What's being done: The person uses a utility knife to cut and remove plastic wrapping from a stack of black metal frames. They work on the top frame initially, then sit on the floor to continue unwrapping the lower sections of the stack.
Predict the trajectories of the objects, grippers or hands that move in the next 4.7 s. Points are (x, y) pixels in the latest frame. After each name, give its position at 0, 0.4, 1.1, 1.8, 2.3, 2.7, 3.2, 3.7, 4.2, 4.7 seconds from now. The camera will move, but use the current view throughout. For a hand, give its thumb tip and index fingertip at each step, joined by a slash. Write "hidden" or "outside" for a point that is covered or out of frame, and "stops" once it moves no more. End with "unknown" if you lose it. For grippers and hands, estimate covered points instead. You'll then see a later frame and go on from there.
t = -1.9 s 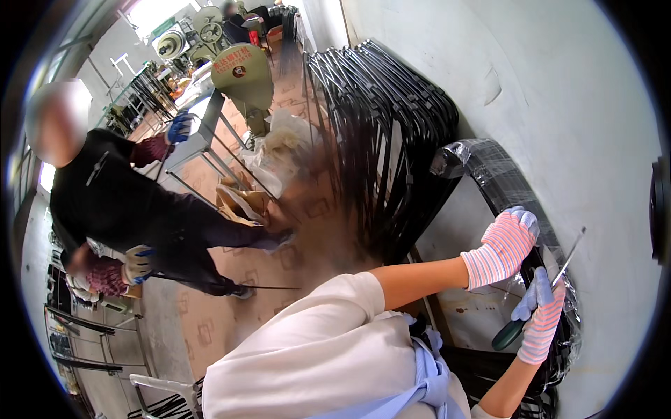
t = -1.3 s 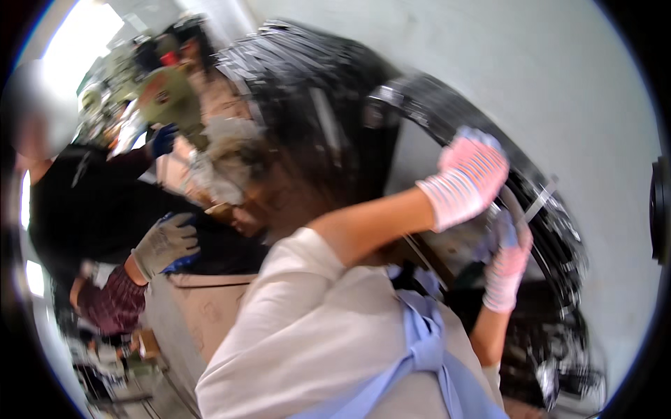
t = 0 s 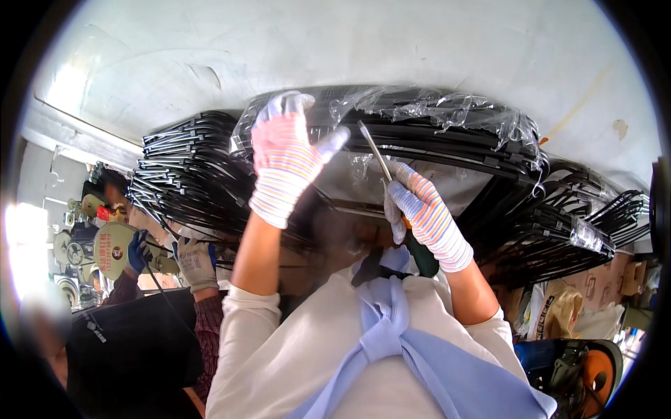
green-handled flathead screwdriver: (399, 199) (392, 195) (404, 190) (402, 179) (397, 178) (401, 178) (405, 173) (425, 156) (497, 204) (415, 153)
clear plastic wrap: (388, 103) (383, 106) (404, 104) (376, 105) (357, 102) (361, 103) (358, 103) stops
left hand: (345, 135)/(307, 102) (347, 138)/(327, 109) (312, 113)/(321, 102) (341, 147)/(310, 146) (328, 138)/(315, 137) (334, 133)/(318, 134) (338, 144)/(329, 145) (341, 138)/(326, 141) (343, 144)/(329, 141) (335, 140)/(326, 142)
right hand: (394, 188)/(375, 170) (386, 184)/(369, 166) (399, 188)/(385, 172) (390, 176)/(378, 164) (385, 171)/(369, 143) (391, 175)/(376, 149) (389, 168)/(372, 143) (408, 154)/(387, 139) (550, 178)/(511, 163) (403, 151)/(377, 129)

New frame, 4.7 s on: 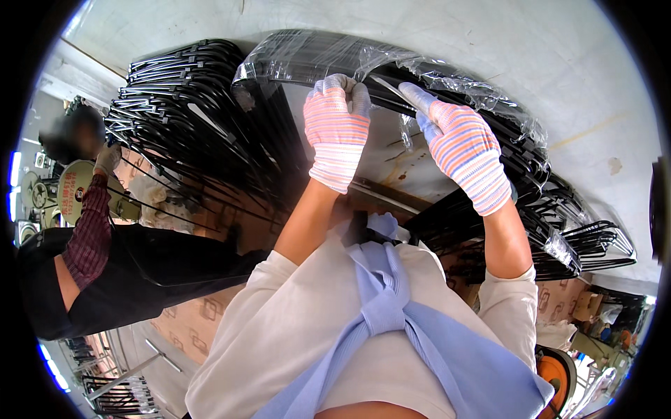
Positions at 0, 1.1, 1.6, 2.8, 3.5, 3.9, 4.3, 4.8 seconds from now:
green-handled flathead screwdriver: (440, 124) (430, 118) (437, 121) (406, 112) (388, 70) (378, 58) (378, 58) (377, 40)
clear plastic wrap: (393, 58) (399, 61) (398, 61) (406, 66) (346, 50) (331, 48) (327, 50) (333, 54)
left hand: (360, 90)/(351, 89) (367, 89)/(355, 85) (364, 92)/(353, 92) (361, 96)/(355, 92) (366, 99)/(343, 94) (362, 92)/(336, 85) (356, 82)/(333, 83) (325, 107)/(316, 107)
right hand: (429, 118)/(408, 91) (424, 113)/(411, 101) (426, 120)/(420, 112) (378, 88)/(361, 75) (377, 81)/(374, 68) (358, 67)/(359, 60) (353, 64)/(357, 57) (351, 44)/(365, 32)

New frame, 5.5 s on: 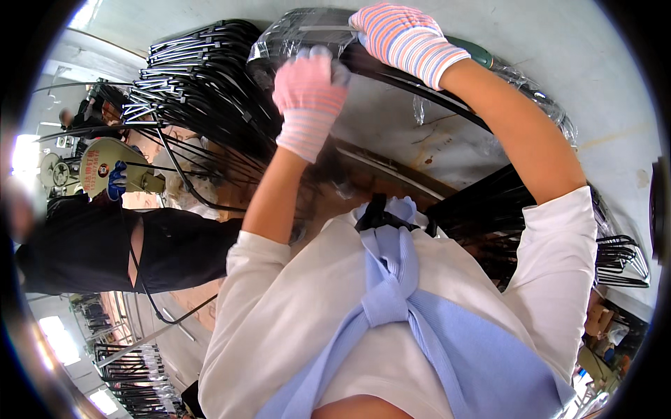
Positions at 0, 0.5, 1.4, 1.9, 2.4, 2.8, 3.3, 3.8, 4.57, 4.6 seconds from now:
green-handled flathead screwdriver: (398, 36) (398, 31) (408, 92) (390, 96) (345, 28) (358, 20) (365, 28) (357, 20) (361, 25) (371, 28)
clear plastic wrap: (333, 31) (340, 26) (410, 39) (396, 36) (421, 34) (311, 23) (306, 31) (300, 23) (310, 24) (311, 24)
left hand: (341, 67)/(323, 66) (347, 54)/(318, 52) (328, 63)/(325, 55) (335, 66)/(326, 61) (337, 55)/(314, 48) (333, 57)/(305, 47) (307, 78)/(297, 83) (317, 51)/(290, 51) (295, 57)/(292, 50) (297, 57)/(294, 50)
right hand: (368, 33)/(370, 28) (365, 30)/(388, 25) (380, 75)/(362, 63) (369, 77)/(344, 53) (311, 5)/outside (345, 27)/(340, 26) (342, 33)/(339, 28) (333, 14)/(333, 11) (351, 26)/(355, 22) (356, 26)/(358, 23)

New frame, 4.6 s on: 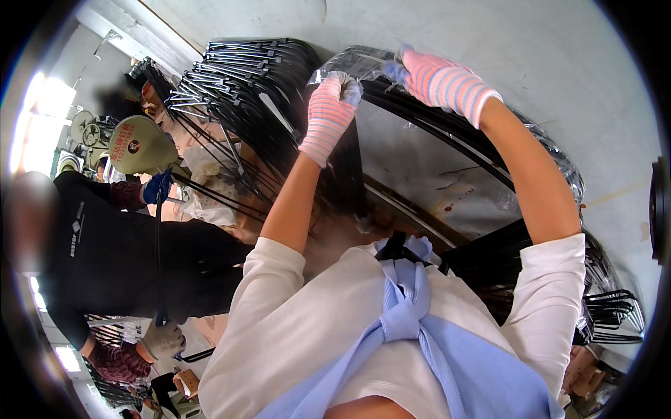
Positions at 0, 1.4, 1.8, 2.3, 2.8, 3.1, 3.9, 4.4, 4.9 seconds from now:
green-handled flathead screwdriver: (419, 78) (410, 132) (364, 38) (382, 65) (389, 63) (394, 67) (409, 82) (407, 127) (379, 102)
clear plastic wrap: (369, 63) (420, 77) (361, 66) (347, 66) (353, 65) (350, 67) (358, 62) (455, 92) (455, 92)
left hand: (350, 90)/(348, 83) (360, 94)/(355, 91) (365, 94)/(359, 92) (363, 88)/(343, 81) (362, 80)/(343, 73) (340, 97)/(329, 102) (343, 95)/(331, 79) (366, 83)/(361, 78) (407, 137)/(404, 123)
right hand: (408, 74)/(409, 71) (380, 102)/(377, 97) (327, 19)/(326, 13) (369, 68)/(367, 63) (372, 63)/(372, 57) (375, 72)/(378, 67) (382, 69)/(383, 73) (395, 73)/(388, 70) (398, 100)/(405, 70)

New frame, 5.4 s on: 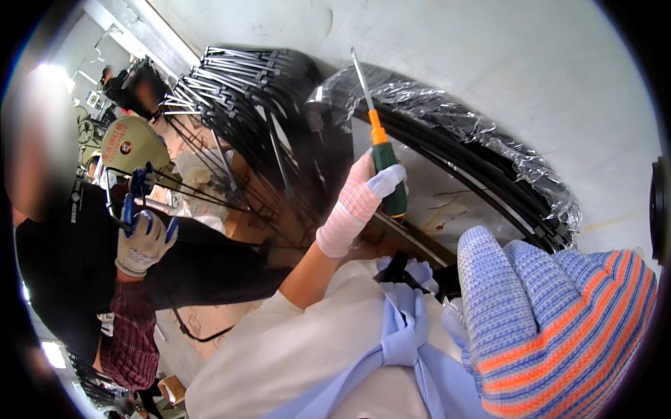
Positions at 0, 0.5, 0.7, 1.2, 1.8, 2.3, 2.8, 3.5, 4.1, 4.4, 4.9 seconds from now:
green-handled flathead screwdriver: (379, 132) (396, 131) (434, 125) (430, 173) (426, 166) (417, 161) (398, 153) (365, 85) (361, 75) (394, 82) (422, 135)
clear plastic wrap: (446, 111) (446, 111) (446, 111) (475, 131) (479, 136) (468, 130) (468, 122) (465, 114) (470, 116) (365, 81) (456, 107)
left hand: (401, 172)/(399, 164) (399, 167)/(398, 153) (416, 172)/(411, 157) (364, 105)/(351, 97) (350, 112)/(341, 97) (359, 109)/(342, 99) (355, 108)/(346, 98) (359, 107)/(341, 93) (350, 119)/(333, 120) (363, 108)/(337, 98) (346, 107)/(333, 95)
right hand: (440, 210)/(451, 169) (400, 162)/(416, 131) (424, 148)/(432, 122) (425, 187)/(422, 153) (417, 172)/(408, 147) (409, 169)/(401, 137) (399, 165)/(395, 122) (373, 96)/(365, 82) (365, 89)/(366, 79) (374, 82)/(384, 78) (409, 126)/(410, 125)

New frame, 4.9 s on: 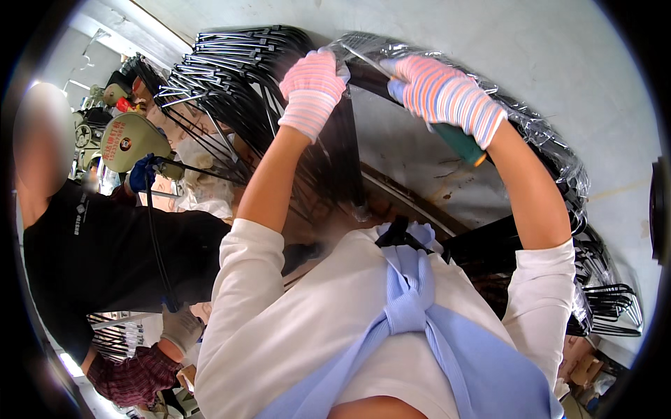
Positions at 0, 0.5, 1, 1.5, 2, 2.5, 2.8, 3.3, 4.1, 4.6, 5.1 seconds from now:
green-handled flathead screwdriver: (411, 94) (402, 106) (382, 113) (375, 113) (361, 98) (367, 41) (341, 47) (350, 51) (356, 36) (356, 43) (387, 88)
clear plastic wrap: (440, 63) (452, 75) (453, 82) (455, 79) (455, 80) (337, 51) (453, 70) (454, 69) (465, 79) (465, 81) (456, 74)
left hand: (337, 75)/(323, 65) (330, 73)/(324, 65) (328, 73)/(322, 68) (343, 72)/(320, 62) (334, 72)/(331, 60) (337, 73)/(324, 72) (330, 69)/(321, 66) (326, 92)/(325, 93) (327, 65)/(319, 64) (308, 69)/(312, 68) (313, 71)/(314, 73)
right hand: (397, 86)/(398, 86) (400, 104)/(398, 101) (374, 105)/(373, 91) (366, 105)/(365, 82) (347, 83)/(348, 76) (357, 42)/(364, 38) (350, 58)/(349, 51) (341, 45)/(340, 41) (345, 37)/(349, 32) (348, 41)/(357, 42) (369, 85)/(377, 80)

